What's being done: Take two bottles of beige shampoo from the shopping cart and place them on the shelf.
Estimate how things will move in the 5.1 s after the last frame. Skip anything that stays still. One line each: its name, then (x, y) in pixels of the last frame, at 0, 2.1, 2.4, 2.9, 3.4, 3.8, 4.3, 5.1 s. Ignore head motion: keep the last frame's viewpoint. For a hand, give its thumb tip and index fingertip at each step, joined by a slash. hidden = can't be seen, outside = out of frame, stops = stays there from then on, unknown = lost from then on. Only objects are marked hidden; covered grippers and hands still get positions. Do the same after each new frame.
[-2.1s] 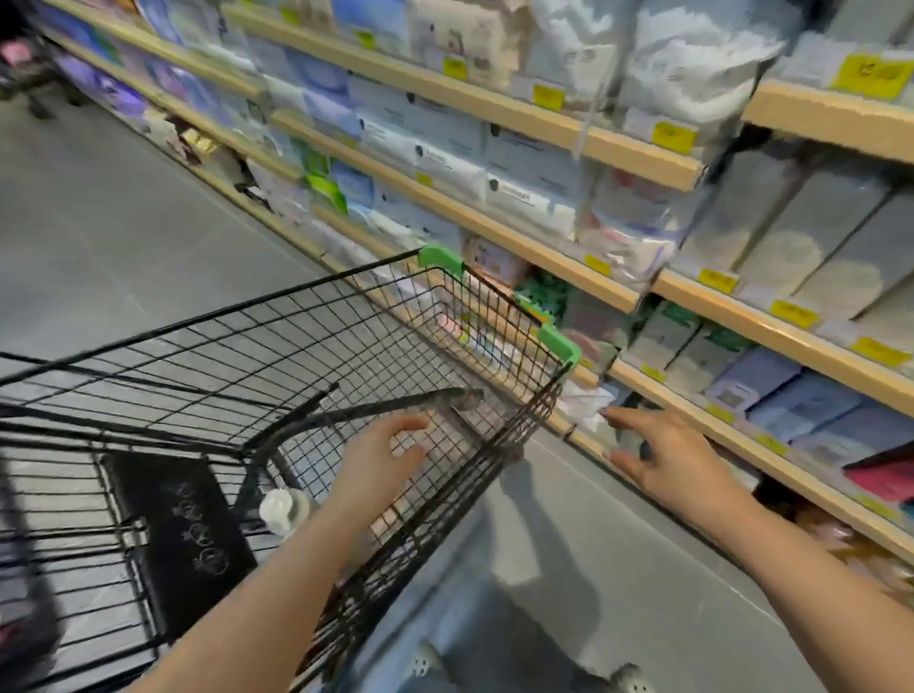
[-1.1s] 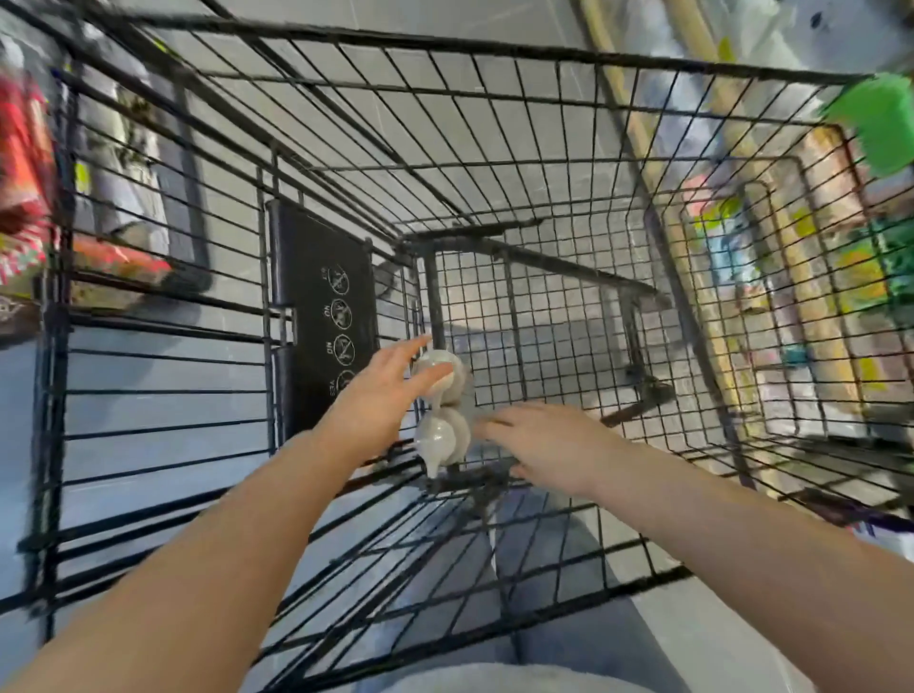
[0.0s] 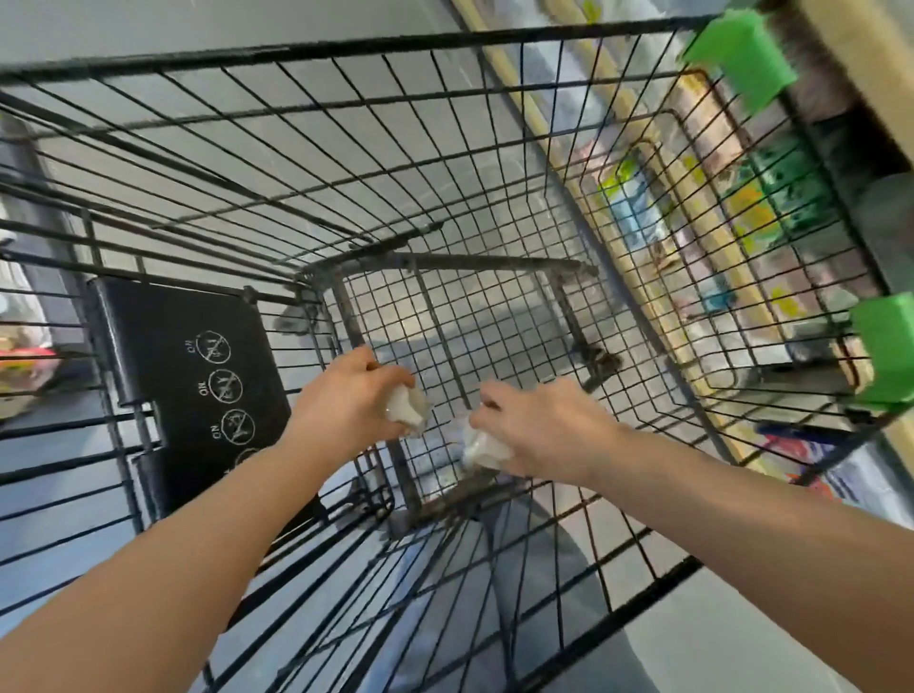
beige pump shampoo bottle: (406, 407) (546, 281) (522, 267) (553, 317) hidden hidden hidden hidden
beige pump shampoo bottle: (481, 444) (632, 286) (643, 254) (756, 359) outside hidden hidden hidden
left hand: (411, 426)/(414, 375) (548, 331)/(538, 297) (539, 320)/(523, 298) (574, 371)/(541, 322) unknown
right hand: (493, 454)/(471, 411) (609, 327)/(610, 284) (624, 286)/(623, 266) (898, 388)/(683, 343) unknown

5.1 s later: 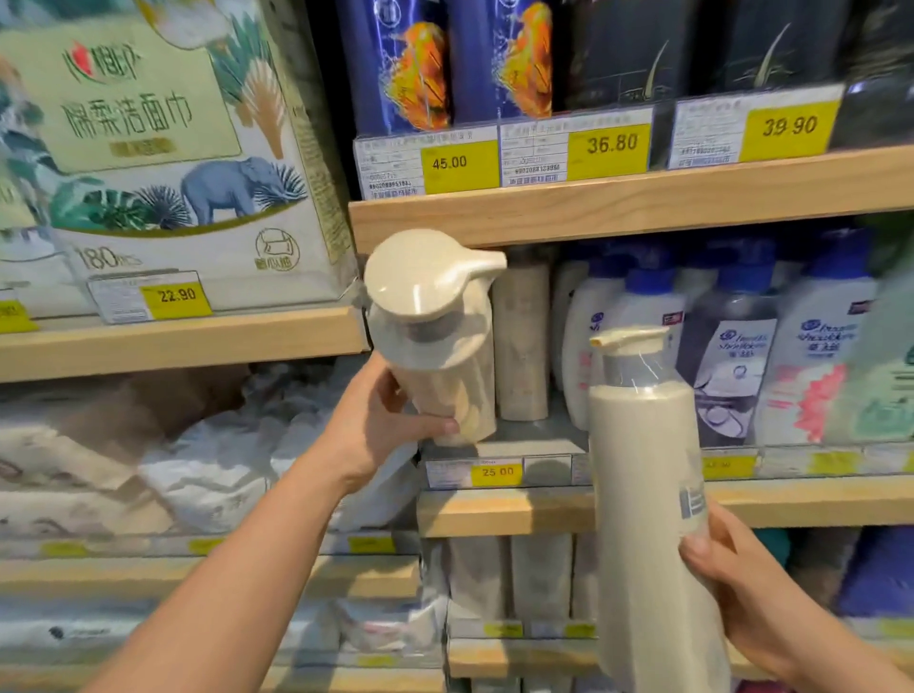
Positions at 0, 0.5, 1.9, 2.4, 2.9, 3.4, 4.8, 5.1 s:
beige pump shampoo bottle: (440, 357) (450, 373) (463, 354) (463, 354) (463, 354) (463, 354) (450, 355) (450, 355)
beige pump shampoo bottle: (653, 522) (662, 499) (635, 501) (582, 500) (589, 444) (614, 464) (569, 360) (553, 361)
left hand: (451, 430)/(436, 364) (455, 435)/(439, 384) (451, 427)/(421, 391) (562, 451)/(566, 401) (617, 411)/(563, 341) (605, 445)/(590, 370) (486, 438)/(437, 400) (486, 442)/(438, 399)
right hand: (722, 618)/(624, 506) (736, 594)/(636, 479) (681, 536)/(605, 476) (612, 519)/(554, 468) (590, 579)/(604, 430) (653, 585)/(583, 429) (530, 436)/(565, 355) (520, 422)/(563, 357)

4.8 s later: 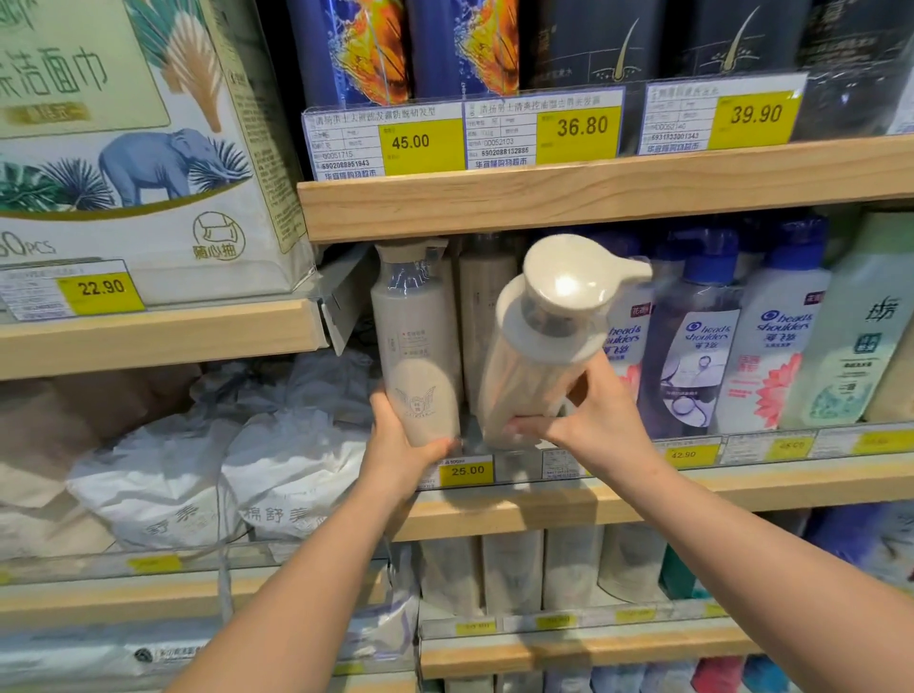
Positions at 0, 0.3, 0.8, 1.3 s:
beige pump shampoo bottle: (540, 354) (523, 355) (504, 350) (501, 356)
right hand: (501, 434)/(536, 349) (490, 419)/(533, 350) (479, 395)/(513, 339) (488, 437)/(529, 399)

